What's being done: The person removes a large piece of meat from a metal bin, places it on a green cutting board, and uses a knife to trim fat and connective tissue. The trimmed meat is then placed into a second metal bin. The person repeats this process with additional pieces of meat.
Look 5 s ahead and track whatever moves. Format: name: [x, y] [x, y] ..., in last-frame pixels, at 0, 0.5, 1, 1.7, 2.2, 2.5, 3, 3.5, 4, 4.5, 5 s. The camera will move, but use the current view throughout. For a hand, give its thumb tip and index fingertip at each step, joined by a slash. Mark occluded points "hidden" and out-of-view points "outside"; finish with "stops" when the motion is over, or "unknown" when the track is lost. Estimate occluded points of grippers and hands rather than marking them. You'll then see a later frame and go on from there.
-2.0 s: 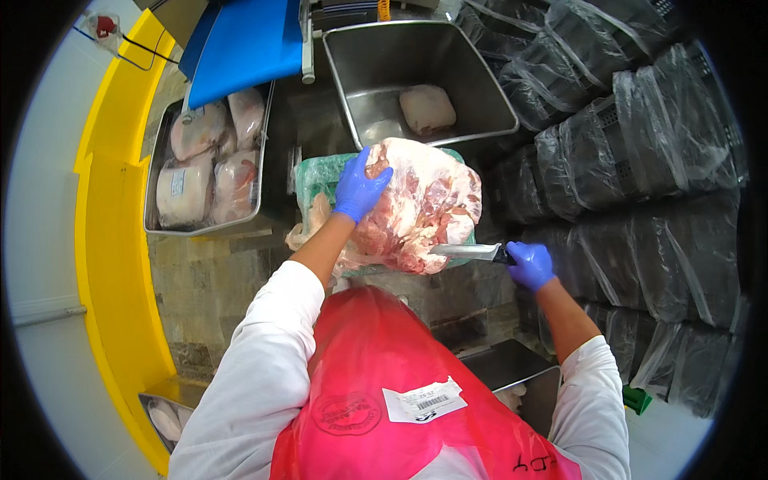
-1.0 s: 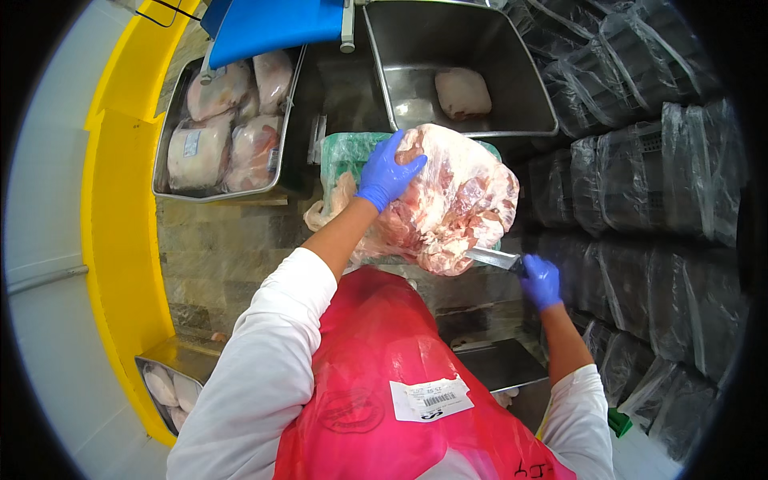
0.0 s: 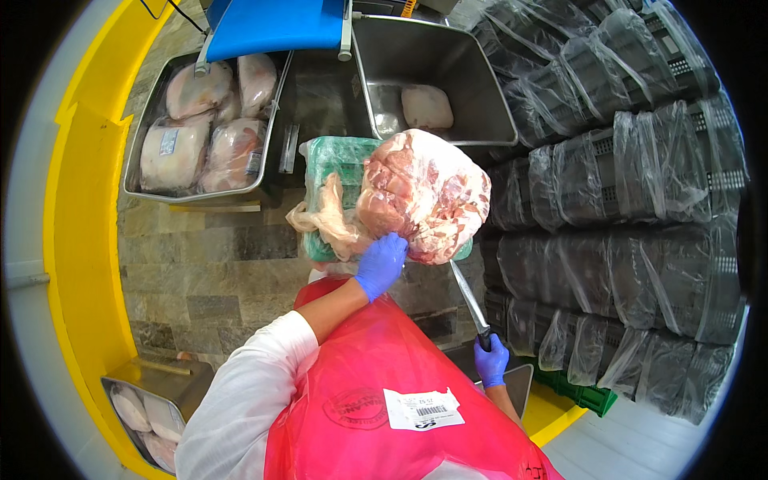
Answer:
black-handled knife: [475, 312] [475, 313] [466, 315] [491, 266] [477, 234] [467, 233] [472, 267] [475, 276] [473, 276] [475, 241] [465, 241]
left hand: [403, 254]/[401, 249] [409, 244]/[414, 229] [411, 238]/[423, 228] [411, 242]/[412, 236] [404, 249]/[403, 244] [394, 255]/[391, 250] [415, 250]/[407, 257] [392, 256]/[385, 259] [407, 249]/[403, 262] [398, 248]/[396, 262] [388, 184]/[377, 163]
right hand: [477, 341]/[485, 346] [475, 341]/[482, 349] [465, 340]/[472, 348] [504, 313]/[515, 294] [508, 245]/[503, 242] [496, 246]/[495, 241] [496, 302]/[490, 280] [496, 316]/[493, 294] [494, 313]/[490, 291] [509, 278]/[501, 257] [503, 264]/[496, 249]

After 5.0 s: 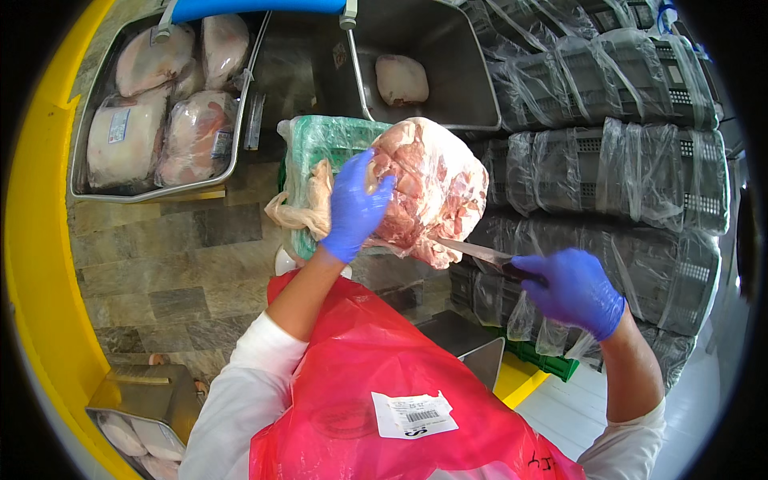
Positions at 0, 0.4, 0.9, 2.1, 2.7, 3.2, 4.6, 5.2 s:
black-handled knife: [494, 258] [486, 245] [478, 269] [461, 287] [456, 286] [452, 286] [479, 256] [458, 242]
left hand: [395, 180]/[382, 155] [439, 184]/[443, 163] [434, 178]/[442, 162] [419, 169]/[428, 152] [413, 246]/[414, 225] [394, 242]/[390, 240] [423, 192]/[426, 184] [424, 193]/[431, 186]
right hand: [533, 285]/[523, 268] [517, 261]/[504, 247] [501, 303]/[494, 279] [469, 322]/[471, 301] [466, 321]/[468, 300] [460, 319]/[464, 299] [517, 278]/[505, 261] [489, 258]/[485, 250]

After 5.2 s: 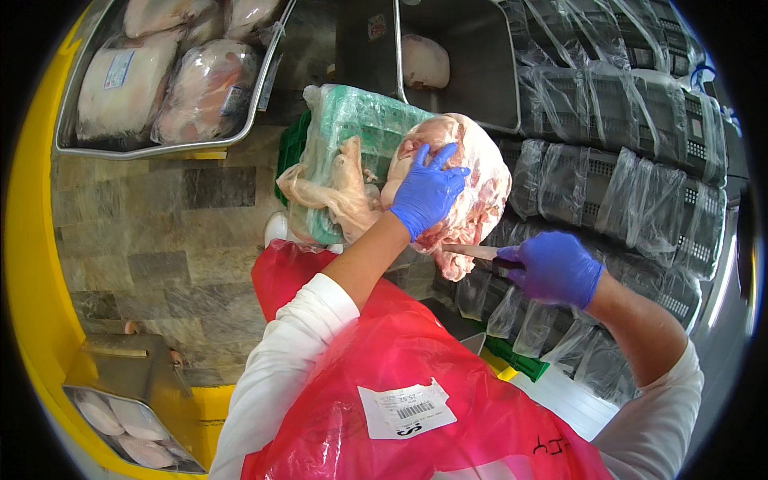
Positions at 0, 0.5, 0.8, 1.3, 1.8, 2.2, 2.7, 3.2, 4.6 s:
large raw pork leg: [448, 190] [451, 192] [456, 194] [464, 198] stops
black-handled knife: [490, 253] [477, 286] [460, 290] [430, 264] [454, 255] [453, 275] [439, 305] [421, 290] hidden
crumpled clear plastic wrapper: [341, 194] [341, 194] [341, 194] [341, 194] [329, 187] [331, 185] [327, 186] [306, 175] [613, 200]
left hand: [454, 193]/[461, 188] [453, 194]/[458, 188] [453, 188]/[457, 183] [426, 175]/[432, 162] [385, 241]/[381, 236] [333, 183]/[328, 184] [327, 182]/[314, 184] [303, 169]/[293, 169] [707, 224]/[696, 198]
right hand: [518, 274]/[513, 265] [504, 319]/[499, 294] [491, 324]/[486, 304] [461, 310]/[470, 294] [468, 302]/[479, 289] [461, 313]/[471, 304] [438, 336]/[448, 329] [426, 325]/[437, 319] [455, 275]/[494, 226]

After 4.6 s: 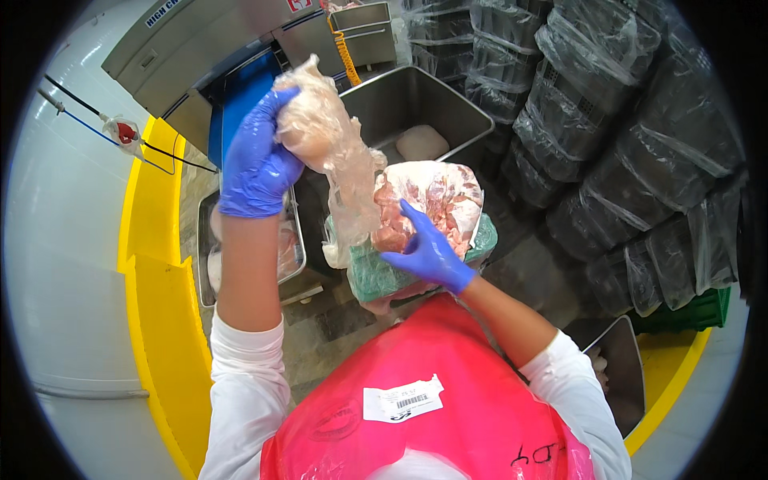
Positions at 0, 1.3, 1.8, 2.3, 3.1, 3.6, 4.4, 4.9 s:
large raw pork leg: [428, 210] [428, 210] [428, 210] [428, 210] [430, 220] [425, 240] [428, 268] [435, 181]
crumpled clear plastic wrapper: [329, 142] [617, 394] [581, 387] hidden hidden hidden hidden hidden
left hand: [289, 92]/[307, 81] [660, 394]/[661, 380] [605, 216]/[603, 250] [325, 300]/[343, 302] [388, 264]/[395, 273] [361, 242]/[379, 242] [374, 250]/[380, 242] [357, 150]/[384, 150]
right hand: [391, 256]/[407, 208] [611, 423]/[622, 426] [547, 366]/[553, 365] [516, 286]/[520, 279] [454, 275]/[439, 241] [424, 232]/[429, 195] [479, 193]/[462, 201] [500, 110]/[477, 121]

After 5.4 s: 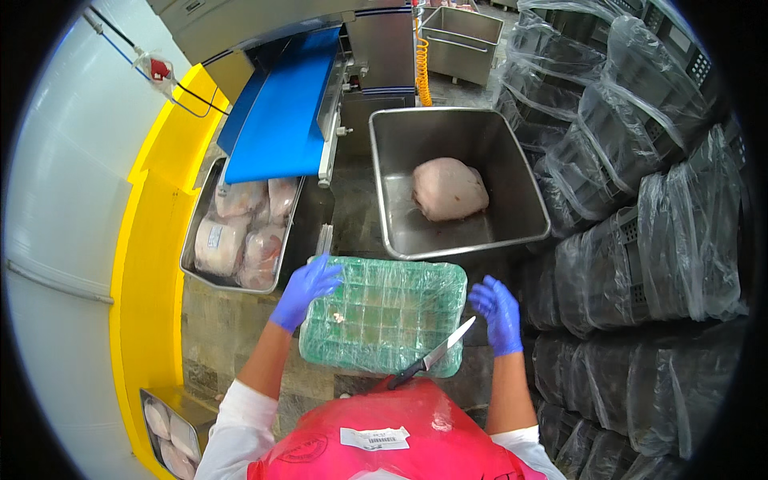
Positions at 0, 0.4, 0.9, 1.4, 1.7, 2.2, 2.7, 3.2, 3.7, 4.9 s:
stainless steel meat bin: [455, 180] [455, 180] [455, 180] [455, 180] [455, 180] [455, 180] [455, 180] [455, 180] [455, 180] [440, 173]
left hand: [318, 261]/[330, 258] [281, 395]/[266, 390] [285, 430]/[287, 435] [295, 445]/[297, 450] [292, 444]/[294, 447] [282, 443]/[287, 447] [274, 436]/[279, 440] [284, 434]/[289, 439] [277, 433]/[282, 437] [244, 450]/[249, 457]
right hand: [498, 284]/[485, 280] [446, 352]/[444, 353] [426, 360]/[431, 357] [441, 411]/[451, 409] [421, 408]/[432, 404] [358, 370]/[366, 366] [365, 372]/[373, 368] [402, 402]/[411, 399] [389, 391]/[397, 387] [413, 248]/[424, 249]

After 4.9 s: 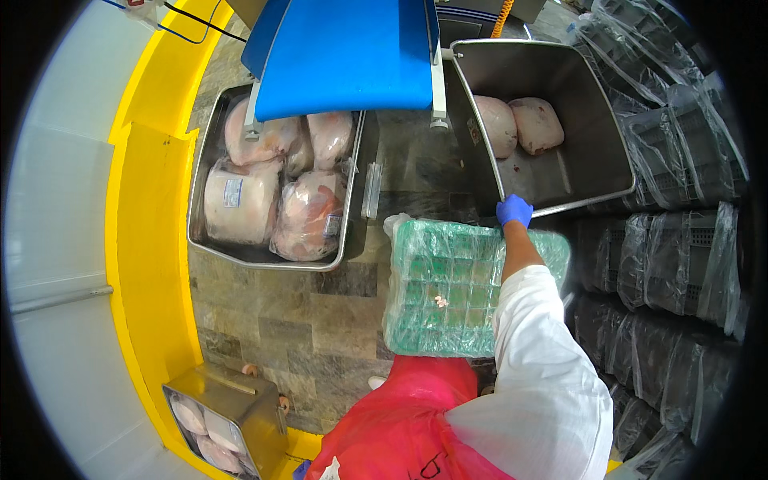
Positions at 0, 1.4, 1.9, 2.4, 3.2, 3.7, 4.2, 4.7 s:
stainless steel meat bin: [540, 125] [519, 130] [506, 127] [510, 143] stops
left hand: [307, 445]/[313, 451] [286, 431]/[292, 437] [299, 455]/[306, 459] [334, 448]/[338, 447] [338, 424]/[345, 426] [281, 389]/[287, 391] [234, 310]/[231, 308] [232, 217]/[234, 225]
right hand: [498, 204]/[507, 205] [451, 214]/[466, 206] [477, 212]/[489, 205] [353, 350]/[346, 334] [440, 355]/[448, 345] [384, 332]/[390, 315] [397, 281]/[407, 268] [286, 234]/[303, 223]

